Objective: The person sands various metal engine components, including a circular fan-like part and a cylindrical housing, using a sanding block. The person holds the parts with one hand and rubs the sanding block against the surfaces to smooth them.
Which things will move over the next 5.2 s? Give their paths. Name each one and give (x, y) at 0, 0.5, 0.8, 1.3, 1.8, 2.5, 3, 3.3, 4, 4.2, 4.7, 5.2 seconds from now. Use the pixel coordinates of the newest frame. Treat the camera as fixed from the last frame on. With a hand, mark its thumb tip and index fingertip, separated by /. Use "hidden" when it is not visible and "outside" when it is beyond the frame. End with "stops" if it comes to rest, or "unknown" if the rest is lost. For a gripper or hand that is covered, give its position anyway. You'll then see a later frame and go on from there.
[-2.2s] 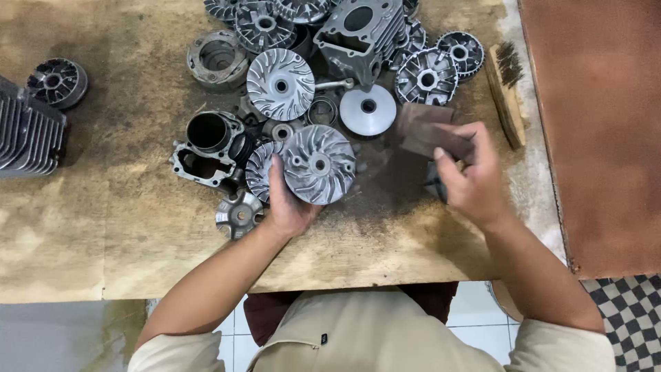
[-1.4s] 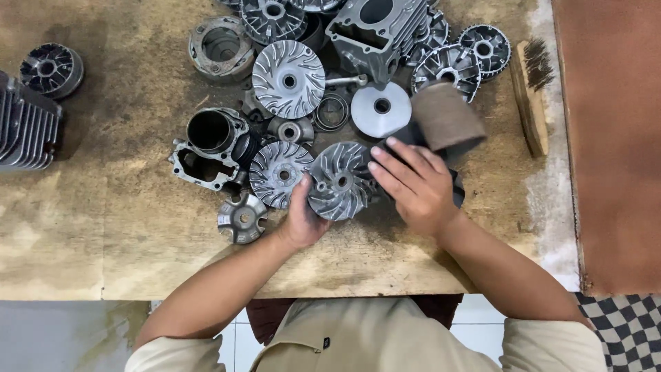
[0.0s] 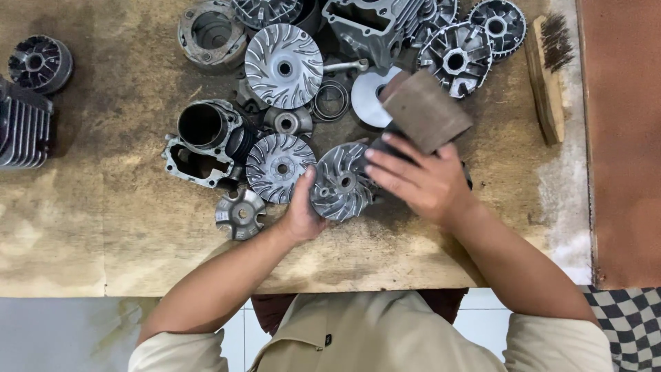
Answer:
curled brown and black sandpaper strip: (421, 124) (419, 124) (431, 120) (428, 118) (417, 128) (421, 123) (416, 126) (453, 105) (428, 120) (418, 126) (454, 107) (426, 118)
left hand: (306, 168)/(342, 160) (314, 170)/(349, 166) (310, 172)/(348, 167) (309, 165)/(350, 162) (302, 165)/(341, 161) (311, 165)/(349, 164) (316, 165)/(355, 165) (314, 159)/(356, 161) (317, 161)/(356, 163) (315, 163)/(353, 163) (309, 159)/(355, 160) (311, 163)/(351, 165)
right hand: (382, 179)/(363, 164) (379, 196)/(357, 187) (384, 189)/(366, 180) (387, 184)/(368, 173) (378, 198)/(358, 186) (385, 187)/(362, 175) (375, 204)/(358, 194) (398, 175)/(378, 161) (388, 187)/(367, 175) (384, 190)/(365, 180) (400, 178)/(381, 160) (381, 188)/(365, 175)

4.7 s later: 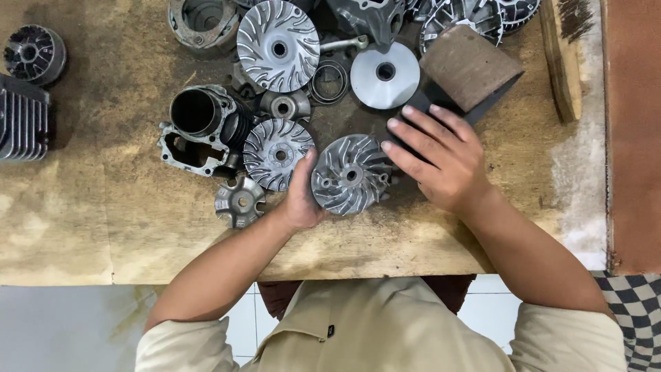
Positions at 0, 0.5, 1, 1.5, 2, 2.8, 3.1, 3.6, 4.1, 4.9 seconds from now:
curled brown and black sandpaper strip: (461, 85) (430, 98) (413, 110) (420, 101) (401, 117) (430, 98) (436, 99) (456, 82) (432, 96) (418, 105)
right hand: (402, 164)/(381, 145) (381, 175)/(364, 161) (374, 184)/(360, 178) (378, 180)/(362, 173) (376, 187)/(359, 176) (389, 177)/(371, 164) (391, 172)/(366, 154) (408, 155)/(381, 137) (396, 166)/(372, 150) (373, 187)/(361, 180)

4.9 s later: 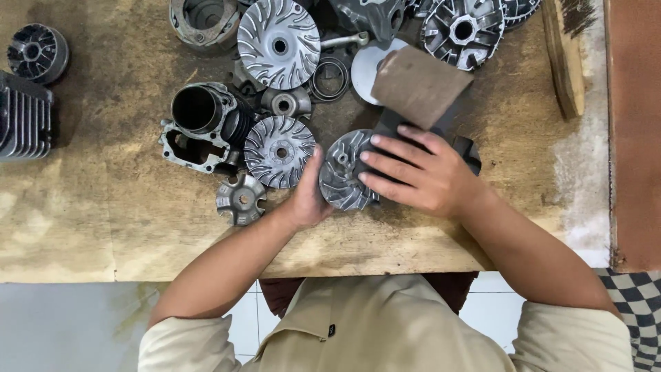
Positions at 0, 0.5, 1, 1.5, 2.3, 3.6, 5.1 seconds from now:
curled brown and black sandpaper strip: (418, 102) (419, 106) (409, 108) (427, 98) (425, 99) (436, 91) (415, 106)
right hand: (374, 186)/(362, 179) (383, 173)/(368, 166) (379, 182)/(362, 175) (383, 177)/(366, 165) (387, 166)/(364, 150) (384, 169)/(368, 153) (382, 172)/(363, 159)

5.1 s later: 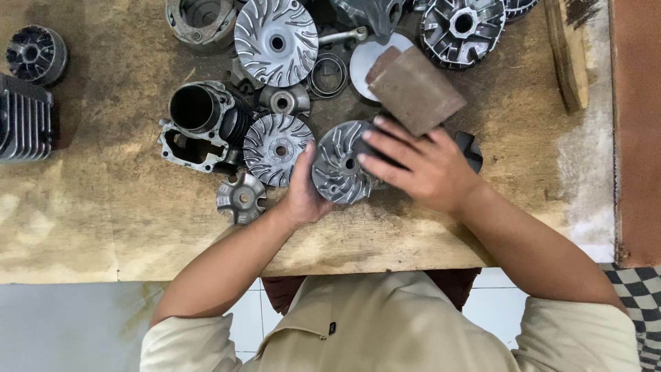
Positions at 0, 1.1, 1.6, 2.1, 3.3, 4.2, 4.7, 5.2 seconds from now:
right hand: (381, 170)/(362, 157) (378, 185)/(361, 172) (382, 169)/(364, 155) (368, 181)/(351, 169) (375, 177)/(351, 168) (374, 178)/(355, 167) (374, 176)/(358, 162) (383, 161)/(364, 149)

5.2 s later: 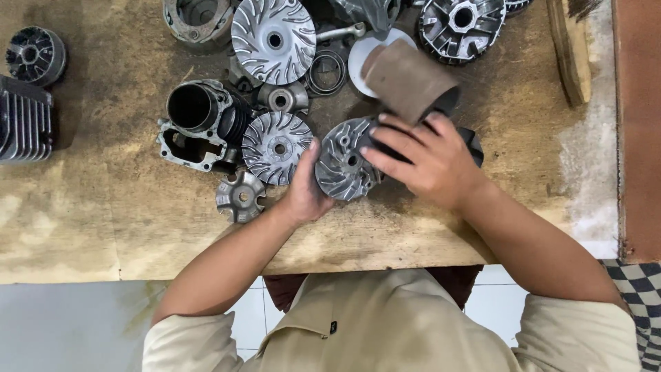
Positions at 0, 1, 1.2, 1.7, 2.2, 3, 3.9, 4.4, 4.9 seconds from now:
grey finned metal pulley disc: (350, 160) (352, 160) (351, 159) (351, 153) (339, 149) (341, 140) stops
curled brown and black sandpaper strip: (411, 96) (427, 89) (412, 102) (401, 89) (402, 80) (395, 73) (408, 68) (396, 78) (414, 61)
left hand: (310, 140)/(353, 133) (312, 138)/(357, 132) (309, 136)/(357, 132) (315, 135)/(355, 133) (302, 127)/(339, 118) (305, 116)/(344, 114) (311, 116)/(349, 116) (310, 115)/(350, 116) (305, 113)/(345, 112)
right hand: (383, 161)/(363, 148) (378, 169)/(364, 156) (384, 170)/(366, 157) (368, 167)/(354, 158) (373, 166)/(349, 151) (375, 148)/(349, 135) (377, 147)/(352, 129) (376, 147)/(350, 132) (379, 148)/(355, 129)

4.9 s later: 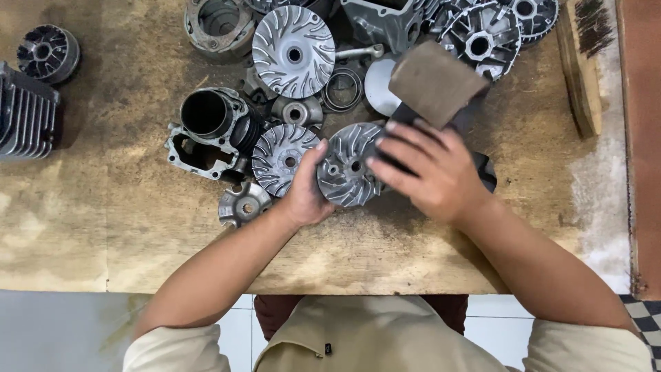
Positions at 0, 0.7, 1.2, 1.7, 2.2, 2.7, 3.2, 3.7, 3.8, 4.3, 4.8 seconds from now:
curled brown and black sandpaper strip: (433, 99) (419, 108) (425, 105) (420, 109) (419, 110) (425, 107) (417, 113) (406, 116) (412, 112) (415, 113) (423, 106)
left hand: (319, 140)/(357, 142) (320, 144)/(360, 147) (324, 142)/(364, 146) (331, 145)/(366, 150) (331, 148)/(366, 151) (329, 146)/(362, 149) (324, 140)/(365, 145) (320, 138)/(367, 144) (320, 138)/(365, 140) (322, 139)/(364, 142) (326, 139)/(367, 142)
right hand: (393, 181)/(369, 159) (379, 197)/(361, 180) (384, 185)/(367, 165) (388, 183)/(366, 165) (379, 189)/(362, 177) (385, 188)/(365, 169) (395, 178)/(368, 163) (386, 190)/(362, 178) (392, 187)/(368, 167) (385, 190)/(363, 175) (387, 183)/(365, 165)

